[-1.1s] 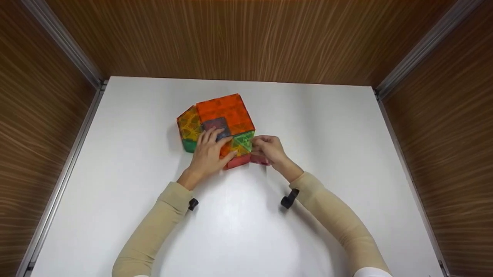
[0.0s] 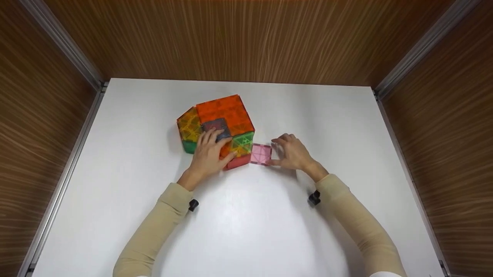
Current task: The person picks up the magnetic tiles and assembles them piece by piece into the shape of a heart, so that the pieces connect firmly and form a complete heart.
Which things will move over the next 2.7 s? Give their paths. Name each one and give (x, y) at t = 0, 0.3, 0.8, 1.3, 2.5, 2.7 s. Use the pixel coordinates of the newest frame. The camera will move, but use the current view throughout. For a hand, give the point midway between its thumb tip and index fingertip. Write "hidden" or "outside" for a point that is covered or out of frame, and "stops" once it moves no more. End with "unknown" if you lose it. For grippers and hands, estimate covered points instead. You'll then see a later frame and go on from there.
pink square magnetic tile: (261, 154) (261, 155) (261, 151) (255, 143) hidden hidden
left hand: (239, 144) (239, 144) (239, 144) (239, 144) (215, 143) (210, 142)
right hand: (273, 150) (273, 155) (271, 150) (257, 141) (251, 120) (248, 115)

